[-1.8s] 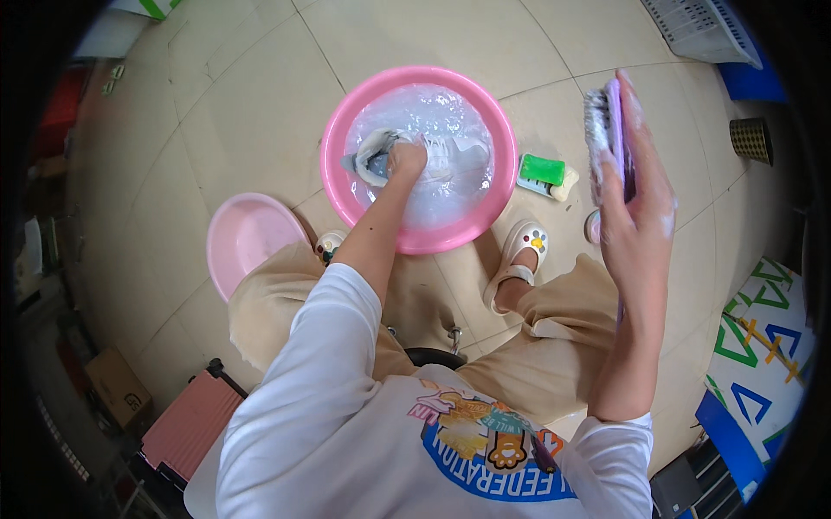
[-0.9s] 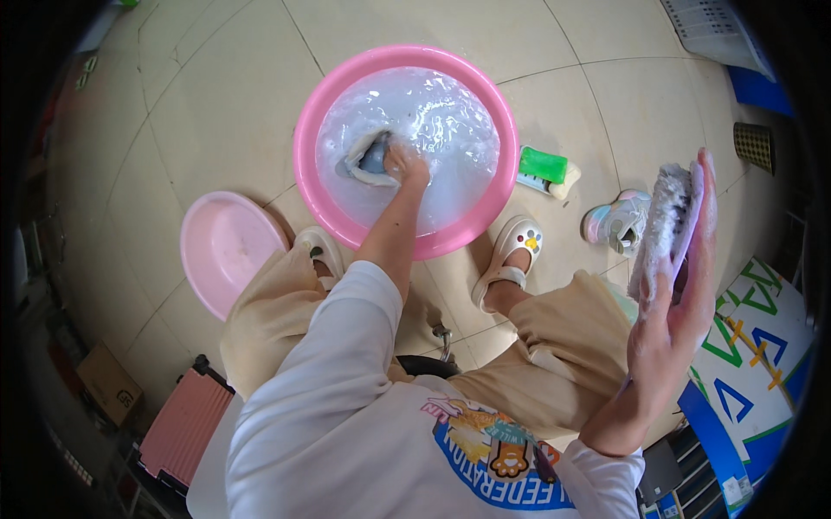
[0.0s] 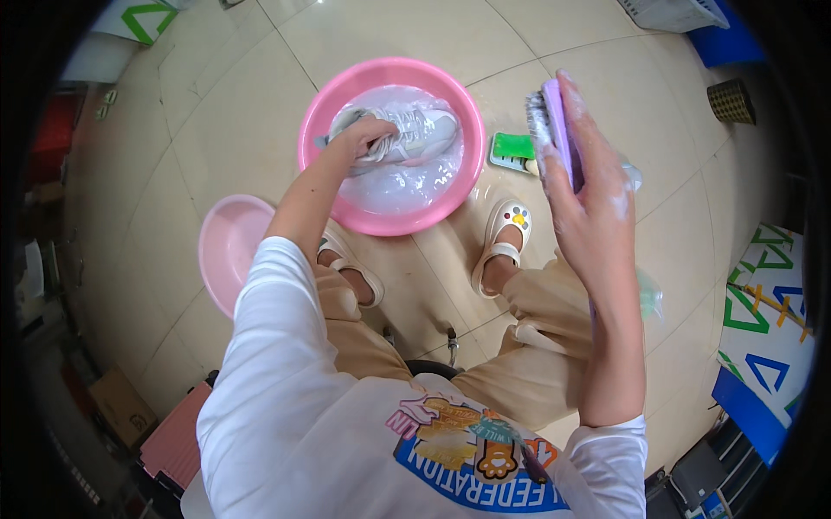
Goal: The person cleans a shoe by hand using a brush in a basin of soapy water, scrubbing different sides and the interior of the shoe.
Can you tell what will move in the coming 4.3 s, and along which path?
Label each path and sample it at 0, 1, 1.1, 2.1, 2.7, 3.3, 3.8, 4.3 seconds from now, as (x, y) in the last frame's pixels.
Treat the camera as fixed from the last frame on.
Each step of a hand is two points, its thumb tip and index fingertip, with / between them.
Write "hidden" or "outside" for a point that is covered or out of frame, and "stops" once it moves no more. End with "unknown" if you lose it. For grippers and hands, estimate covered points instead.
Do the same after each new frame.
light grey sneaker with pastel sole: (400, 135) (389, 152) (386, 152) (377, 140) (369, 141) (370, 130) (373, 137) (369, 141)
purple scrub brush: (556, 136) (420, 143) (417, 147) (385, 117) (381, 127) (364, 148) (382, 111) (379, 118)
left hand: (395, 127)/(394, 132) (379, 135)/(396, 136) (375, 133)/(393, 134) (351, 141)/(372, 131) (344, 146)/(369, 136) (339, 147)/(359, 132) (346, 144)/(369, 130) (376, 173)/(379, 155)
right hand: (554, 152)/(564, 88) (405, 134)/(408, 101) (399, 140)/(403, 107) (398, 130)/(374, 104) (393, 145)/(367, 118) (377, 163)/(347, 137) (392, 126)/(373, 98) (390, 133)/(367, 107)

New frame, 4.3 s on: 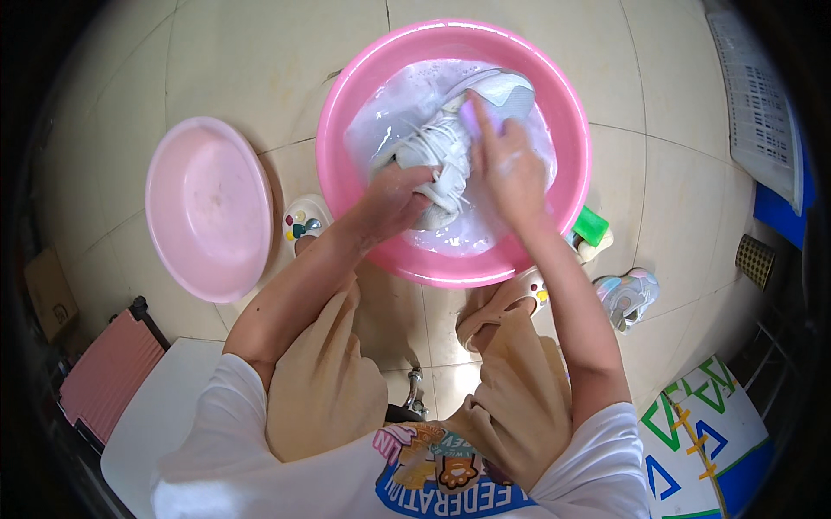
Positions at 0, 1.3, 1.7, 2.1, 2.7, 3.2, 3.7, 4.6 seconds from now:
light grey sneaker with pastel sole: (448, 143) (446, 145) (451, 138) (448, 138) (464, 129) (455, 141) (447, 146) (442, 142)
purple scrub brush: (480, 122) (481, 115) (509, 124) (505, 134) (454, 142) (506, 106) (500, 141) (466, 135)
left hand: (436, 195)/(450, 167) (447, 178)/(457, 147) (439, 174)/(452, 138) (467, 157)/(464, 133) (440, 160)/(449, 136) (446, 173)/(453, 145) (449, 168)/(457, 137) (454, 149)/(441, 132)
right hand: (481, 149)/(475, 98) (469, 136)/(465, 82) (492, 110)/(509, 73) (502, 104)/(507, 84) (453, 165)/(443, 114) (494, 119)/(501, 81) (461, 133)/(484, 123) (455, 160)/(445, 116)

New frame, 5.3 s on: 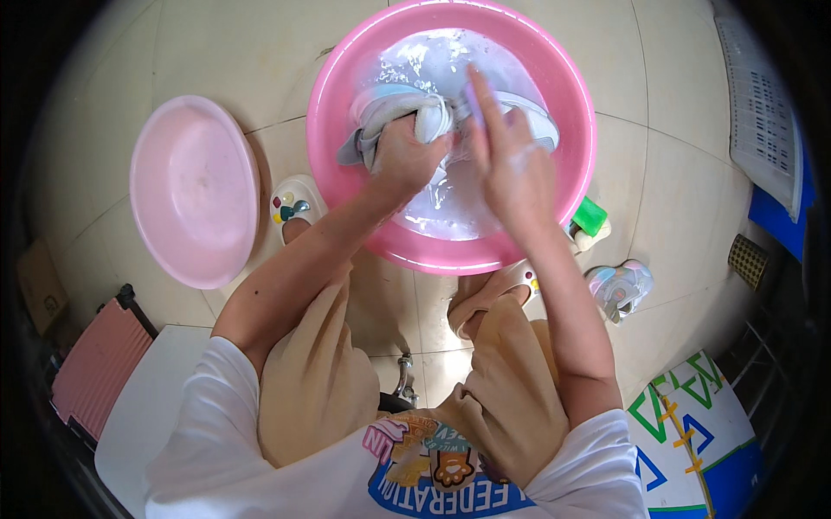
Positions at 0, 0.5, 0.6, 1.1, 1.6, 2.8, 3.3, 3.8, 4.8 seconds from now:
light grey sneaker with pastel sole: (444, 122) (459, 127) (458, 128) (449, 128) (462, 127) (469, 126) (452, 116) (464, 125) (467, 126)
purple scrub brush: (479, 106) (488, 89) (506, 80) (482, 123) (501, 96) (534, 121) (476, 113) (509, 107) (531, 126)
left hand: (458, 136)/(452, 119) (467, 144)/(467, 129) (465, 143)/(459, 123) (459, 144)/(455, 126) (466, 149)/(466, 133) (466, 138)/(460, 115) (467, 129)/(452, 99) (467, 133)/(459, 109) (458, 110)/(486, 120)
right hand: (471, 125)/(473, 73) (477, 102)/(480, 63) (498, 87)/(505, 49) (469, 137)/(476, 89) (486, 109)/(489, 68) (520, 111)/(541, 76) (474, 126)/(476, 77) (494, 125)/(501, 76) (507, 134)/(522, 90)

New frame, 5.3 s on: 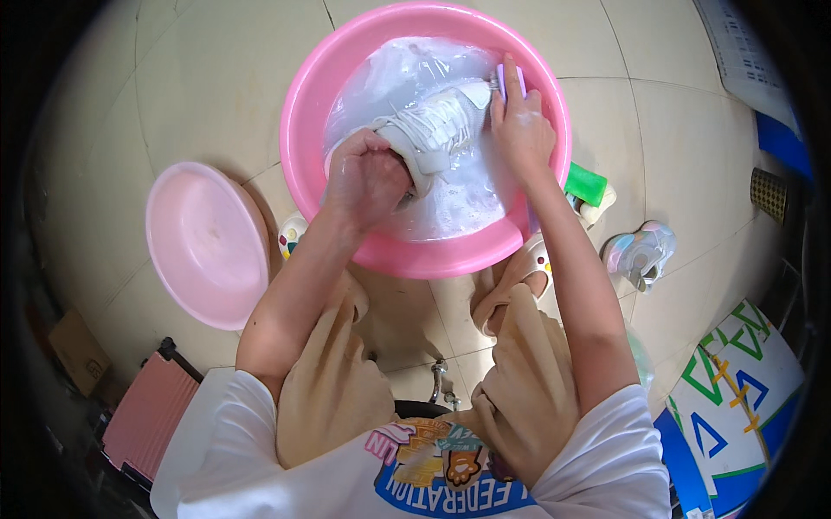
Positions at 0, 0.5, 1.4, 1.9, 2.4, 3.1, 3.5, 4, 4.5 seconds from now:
light grey sneaker with pastel sole: (426, 130) (410, 136) (411, 134) (413, 127) (414, 124) (411, 126) (405, 128) (400, 131) (407, 130)
purple scrub brush: (510, 91) (493, 116) (454, 87) (471, 76) (494, 45) (481, 61) (454, 76) (430, 86) (437, 99)
left hand: (387, 128)/(423, 117) (413, 109)/(431, 109) (420, 121)/(434, 108) (404, 109)/(432, 93) (400, 114)/(418, 94) (390, 115)/(417, 99) (387, 113)/(417, 96) (381, 117)/(410, 106) (385, 110)/(417, 96)
right hand: (497, 98)/(512, 57) (472, 100)/(480, 64) (469, 107)/(460, 54) (468, 99)/(450, 47) (485, 68)/(489, 13) (474, 84)/(470, 33) (451, 110)/(427, 64) (438, 116)/(414, 71) (439, 127)/(419, 82)

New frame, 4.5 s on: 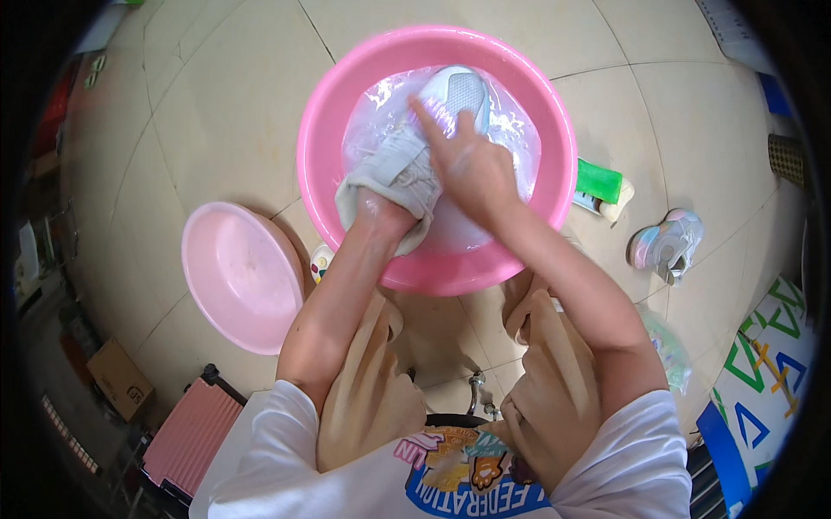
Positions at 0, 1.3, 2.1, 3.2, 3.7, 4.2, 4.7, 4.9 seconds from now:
purple scrub brush: (439, 119) (491, 125) (454, 63) (464, 150) (470, 184) (471, 146) (464, 133) (461, 88)
left hand: (391, 137)/(421, 119) (366, 155)/(390, 141) unknown
right hand: (446, 147)/(418, 106) (479, 121)/(499, 83) (452, 92)/(447, 48) (469, 177)/(450, 126) (463, 193)/(459, 146) (461, 141)/(461, 94) (454, 148)/(445, 103) (447, 99)/(445, 61)

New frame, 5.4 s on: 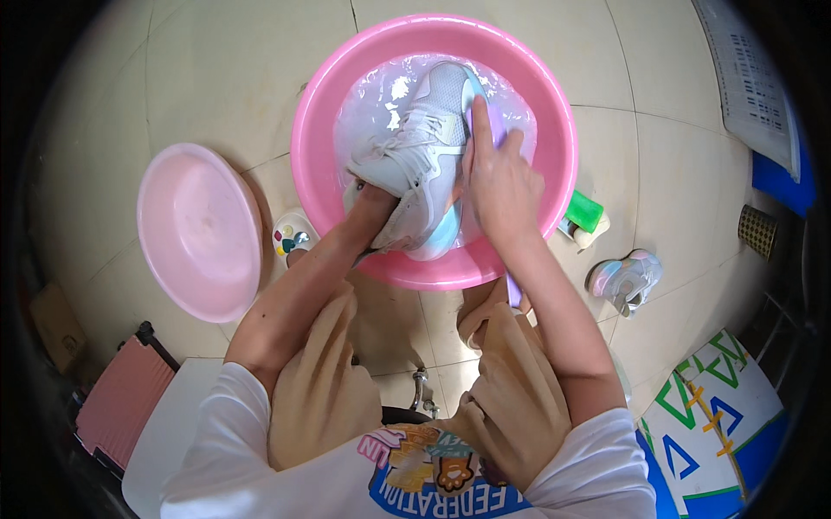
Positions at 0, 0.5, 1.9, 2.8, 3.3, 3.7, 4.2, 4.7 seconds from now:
light grey sneaker with pastel sole: hidden hidden (427, 156) (423, 157) (406, 163) (411, 165) stops
purple scrub brush: (488, 135) (492, 133) (499, 87) (517, 137) (442, 188) (453, 198) (474, 132) (469, 194)
right hand: (480, 148)/(483, 106) (482, 143)/(494, 103) (476, 88)/(487, 57) (503, 134)/(519, 108) (435, 211)/(428, 158) (451, 214)/(440, 161) (468, 163)/(472, 106) (462, 221)/(461, 169)

